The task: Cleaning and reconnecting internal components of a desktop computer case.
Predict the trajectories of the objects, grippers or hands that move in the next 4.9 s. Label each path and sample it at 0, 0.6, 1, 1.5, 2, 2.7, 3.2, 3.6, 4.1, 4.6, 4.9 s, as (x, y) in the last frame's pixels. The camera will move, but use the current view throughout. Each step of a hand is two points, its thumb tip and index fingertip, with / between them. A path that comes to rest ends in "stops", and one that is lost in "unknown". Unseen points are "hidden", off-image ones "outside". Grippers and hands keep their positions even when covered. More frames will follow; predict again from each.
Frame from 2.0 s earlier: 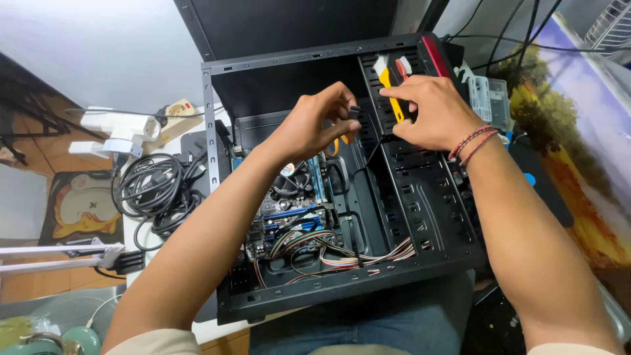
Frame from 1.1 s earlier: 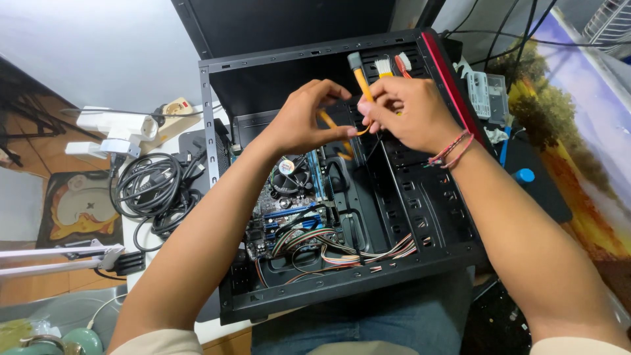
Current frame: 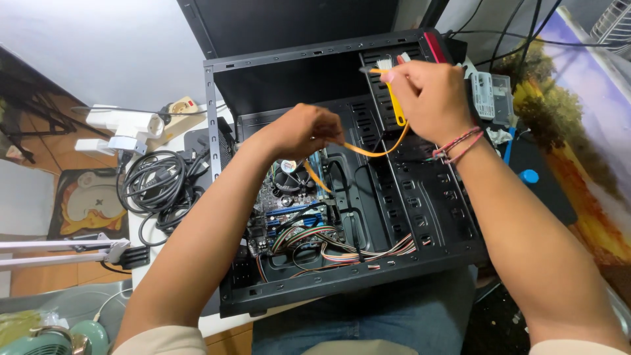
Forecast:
orange SATA cable: (363, 152) (342, 184) (351, 158) (329, 96) (352, 126) (335, 147) stops
red toothbrush: (402, 60) (402, 60) (402, 60) (402, 60) (413, 90) (365, 95) (365, 108) (363, 106) (365, 112) (368, 111) (370, 100)
left hand: (324, 143)/(338, 138) (347, 99)/(340, 127) (341, 97)/(331, 119) (346, 124)/(338, 126) (346, 130)/(342, 134) (343, 113)/(346, 92) (350, 122)/(349, 91) (349, 121)/(351, 89) (347, 129)/(350, 86) (345, 128)/(349, 76) (343, 127)/(349, 76)
right hand: (391, 73)/(387, 75) (357, 117)/(356, 113) (370, 122)/(364, 133) (379, 117)/(383, 108) (417, 92)/(428, 85) (390, 98)/(388, 90) (384, 113)/(383, 106) (384, 108)/(384, 102) (385, 115)/(391, 108) (387, 114)/(392, 106) (388, 101)/(393, 93)

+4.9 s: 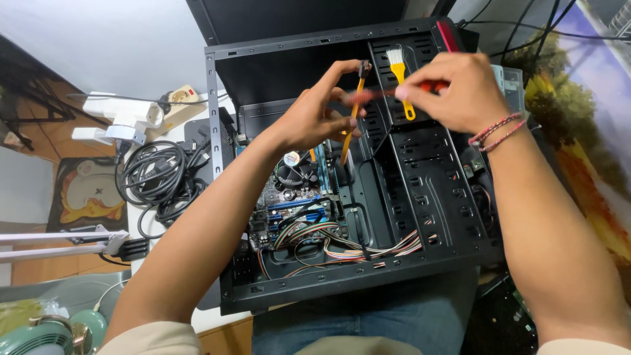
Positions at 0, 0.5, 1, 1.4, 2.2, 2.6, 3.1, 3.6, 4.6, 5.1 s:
orange SATA cable: (347, 141) (351, 118) (338, 112) (315, 114) (338, 103) (330, 112) (331, 110) (331, 107) stops
red toothbrush: (393, 92) (420, 42) (357, 93) (349, 96) (375, 105) (376, 97) (375, 88) (381, 82) (381, 96) (382, 90)
left hand: (353, 120)/(361, 66) (345, 91)/(336, 74) (326, 81)/(322, 79) (321, 76)/(313, 79) (336, 138)/(342, 108) (330, 134)/(332, 105) (331, 134)/(334, 93) (330, 136)/(331, 90) (331, 137)/(336, 86) (332, 137)/(333, 84)
right hand: (401, 94)/(407, 85) (409, 68)/(425, 64) (360, 101)/(363, 95) (356, 109)/(360, 100) (387, 112)/(374, 102) (389, 102)/(380, 90) (389, 95)/(384, 81) (398, 92)/(390, 76) (401, 98)/(401, 88) (400, 92)/(402, 83)

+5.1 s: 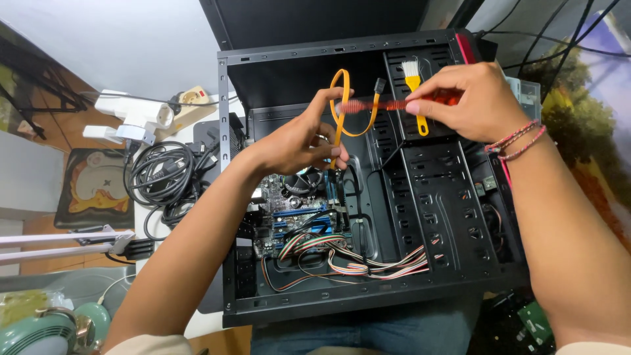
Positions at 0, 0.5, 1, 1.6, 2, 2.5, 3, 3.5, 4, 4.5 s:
orange SATA cable: (341, 116) (346, 107) (343, 116) (346, 120) (345, 120) (344, 121) (347, 125) (353, 131) (363, 137) (362, 139)
red toothbrush: (394, 105) (392, 115) (398, 96) (395, 100) (400, 100) (396, 101) (393, 101) (402, 70) (360, 112) (355, 141)
left hand: (341, 149)/(345, 95) (340, 153)/(345, 98) (340, 155)/(345, 98) (341, 159)/(349, 103) (338, 160)/(347, 102) (339, 160)/(350, 104) (340, 162)/(352, 109) (340, 170)/(357, 117) (344, 181)/(357, 163) (358, 145)/(358, 145)
right hand: (412, 107)/(416, 97) (408, 118)/(410, 108) (415, 102)/(423, 97) (412, 107)/(420, 109) (414, 106)/(425, 105) (411, 106)/(420, 104) (409, 105)/(420, 107) (414, 82)/(421, 83) (378, 117)/(372, 101) (373, 127)/(362, 115)

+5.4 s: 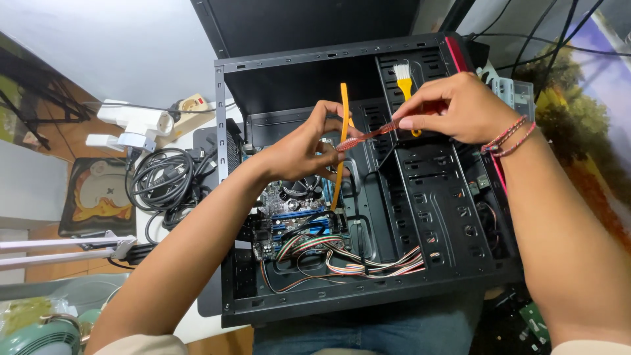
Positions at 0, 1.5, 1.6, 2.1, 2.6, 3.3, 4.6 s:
red toothbrush: (388, 127) (392, 114) (393, 111) (391, 114) (389, 121) (395, 101) (399, 90)
left hand: (341, 152)/(345, 118) (340, 157)/(347, 100) (339, 156)/(347, 99) (338, 158)/(347, 100) (337, 160)/(346, 104) (328, 157)/(341, 101) (331, 161)/(347, 104)
right hand: (405, 128)/(399, 118) (409, 114)/(408, 102) (408, 111)/(408, 99) (406, 114)/(405, 104) (404, 123)/(402, 110) (411, 101)/(413, 90) (418, 93)/(421, 86)

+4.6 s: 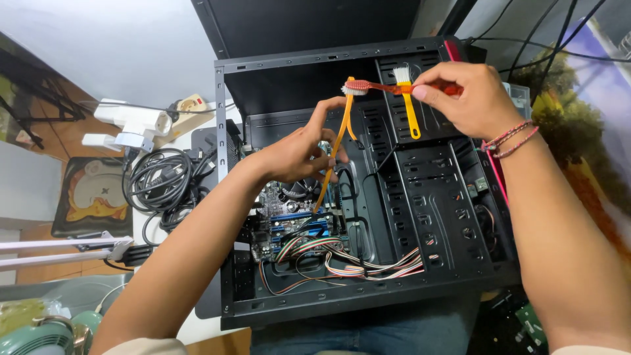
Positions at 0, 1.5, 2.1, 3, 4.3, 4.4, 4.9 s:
orange SATA cable: (343, 126) (355, 143) (342, 144) (344, 148) (345, 143) stops
red toothbrush: (397, 90) (355, 89) (393, 116) (394, 116) (396, 102) stops
left hand: (330, 160)/(346, 103) (350, 148)/(362, 131) (341, 137)/(346, 106) (345, 146)/(341, 112) (342, 147)/(343, 123) stops
right hand: (416, 92)/(419, 85) (370, 122)/(367, 100) (407, 116)/(406, 111) (408, 116)/(407, 114) (412, 104)/(409, 108) (412, 104)/(408, 111) (415, 102)/(416, 112)

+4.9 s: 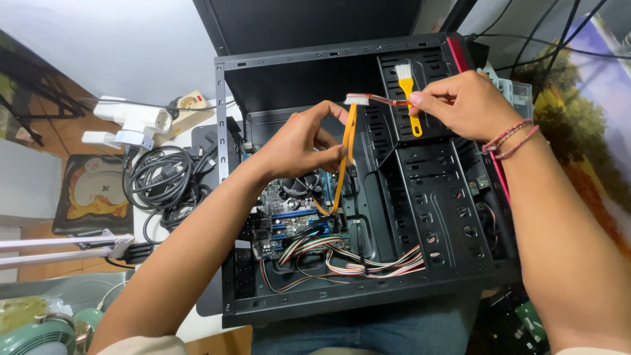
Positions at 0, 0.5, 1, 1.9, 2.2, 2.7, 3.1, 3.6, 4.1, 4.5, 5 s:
orange SATA cable: (346, 141) (354, 150) (354, 162) (338, 166) (336, 159) (333, 161) (332, 162) (329, 164) (332, 164) (334, 160) (342, 166)
red toothbrush: (399, 103) (369, 82) (354, 92) (387, 119) (395, 105) (392, 114) (389, 114) (392, 108) (389, 120) (398, 64) (366, 92)
left hand: (345, 149)/(344, 125) (350, 166)/(355, 144) (356, 134)/(364, 148) (346, 147)/(350, 115) (345, 146)/(346, 105) (340, 153)/(346, 113) (342, 152)/(342, 112) (342, 152)/(342, 111) (342, 154)/(344, 112) (346, 158)/(350, 119) (351, 170)/(363, 132)
right hand: (416, 101)/(417, 111) (371, 120)/(377, 107) (359, 120)/(366, 112) (404, 121)/(399, 118) (412, 107)/(412, 103) (408, 115)/(408, 108) (406, 114)/(407, 105) (409, 108)/(409, 102) (407, 120)/(407, 112) (401, 102)/(410, 77) (371, 121)/(373, 109)

